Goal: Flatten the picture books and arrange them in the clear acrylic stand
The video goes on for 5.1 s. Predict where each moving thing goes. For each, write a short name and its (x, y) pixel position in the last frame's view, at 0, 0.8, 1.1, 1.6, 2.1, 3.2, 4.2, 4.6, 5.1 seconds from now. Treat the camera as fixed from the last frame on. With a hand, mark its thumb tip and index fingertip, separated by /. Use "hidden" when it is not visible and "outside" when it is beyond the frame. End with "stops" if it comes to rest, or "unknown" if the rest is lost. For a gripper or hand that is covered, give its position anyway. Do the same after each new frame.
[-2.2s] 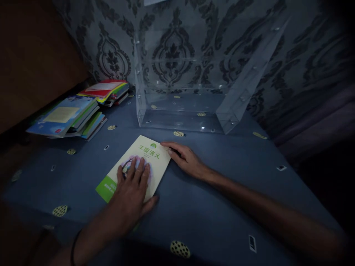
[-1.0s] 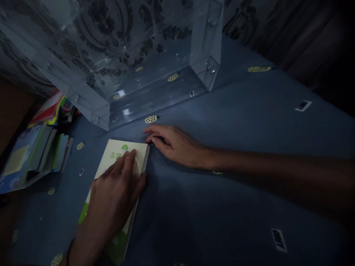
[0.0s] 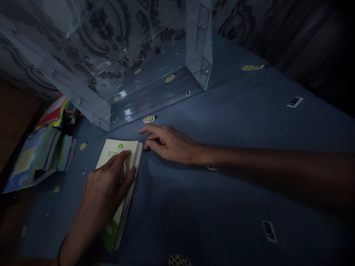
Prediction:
cream and green picture book: (114, 192) (111, 194) (111, 195) (113, 195) (114, 187) (105, 191) (96, 215) (99, 206) (99, 203)
left hand: (132, 166)/(130, 152) (124, 163)/(123, 149) (121, 163)/(122, 148) (126, 168)/(129, 154) (121, 185)/(126, 171) (113, 250)/(123, 215) (108, 264)/(123, 235) (90, 225)/(95, 199) (87, 204)/(94, 187)
right hand: (148, 142)/(135, 136) (148, 143)/(134, 134) (148, 143)/(134, 132) (148, 143)/(134, 130) (149, 149)/(138, 149) (134, 155)/(120, 147) (139, 225)/(122, 231) (146, 249)/(132, 258) (140, 247)/(116, 252)

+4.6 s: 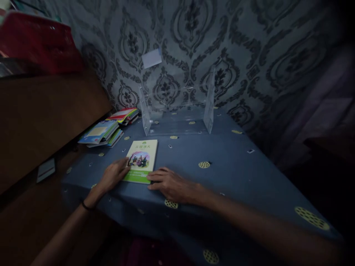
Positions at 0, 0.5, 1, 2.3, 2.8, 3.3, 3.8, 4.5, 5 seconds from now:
cream and green picture book: (140, 160) (141, 159) (132, 140) (153, 164) (152, 166) (151, 163) (137, 174) (131, 162) (132, 162)
left hand: (131, 167)/(132, 161) (135, 157)/(134, 156) (128, 140)/(129, 134) (154, 159)/(154, 153) (132, 165)/(133, 160) (139, 185)/(139, 168) (132, 155)/(133, 153) (151, 156)/(148, 154) (149, 155)/(148, 156)
right hand: (157, 189)/(147, 191) (156, 184)/(144, 181) (153, 129)/(150, 131) (154, 153)/(146, 149) (157, 152)/(154, 148) (158, 149)/(156, 148) (152, 170)/(146, 170) (161, 149)/(154, 145) (160, 152)/(152, 146)

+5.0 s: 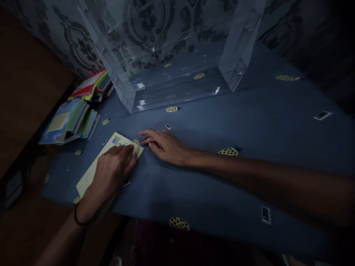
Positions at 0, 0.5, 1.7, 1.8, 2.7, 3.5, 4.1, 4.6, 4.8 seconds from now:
cream and green picture book: (109, 171) (108, 174) (104, 166) (102, 167) (98, 171) (99, 172) (110, 174) (117, 171) (117, 171)
left hand: (134, 152)/(134, 151) (132, 152)/(134, 149) (103, 195)/(104, 171) (110, 201)/(109, 176) (103, 199)/(114, 185) (96, 178)/(101, 165) (90, 182)/(99, 171) (111, 163)/(110, 152) (111, 159)/(111, 149)
right hand: (150, 143)/(137, 135) (151, 143)/(137, 132) (120, 141)/(117, 132) (119, 141)/(116, 133) (115, 162)/(112, 162) (119, 204)/(115, 207) (129, 181)/(132, 181) (127, 198)/(121, 192) (128, 199)/(122, 190)

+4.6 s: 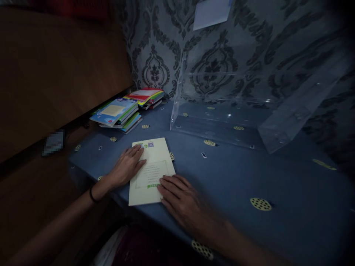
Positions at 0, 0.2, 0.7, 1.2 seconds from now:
cream and green picture book: (151, 170) (151, 170) (151, 172) (165, 181)
left hand: (144, 160)/(144, 151) (146, 157)/(146, 149) (154, 150)/(157, 142) (157, 156)/(156, 148)
right hand: (162, 197)/(154, 189) (161, 198)/(155, 189) (161, 202)/(155, 189) (185, 203)/(175, 185)

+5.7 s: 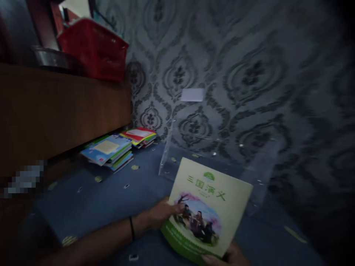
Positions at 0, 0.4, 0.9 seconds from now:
cream and green picture book: (204, 211) (218, 193) (243, 181)
left hand: (184, 206)/(192, 203) (205, 178)/(208, 183) (231, 158)/(220, 158)
right hand: (203, 252)/(192, 239) (246, 208)/(229, 204) (279, 184)/(257, 180)

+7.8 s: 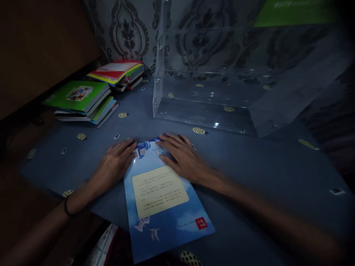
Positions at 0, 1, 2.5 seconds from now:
blue picture book: (161, 194) (160, 193) (151, 179)
left hand: (134, 155)/(138, 145) (134, 182)/(130, 162) (141, 239)/(171, 234)
right hand: (160, 156)/(155, 144) (161, 153)/(154, 141) (173, 177)/(160, 167)

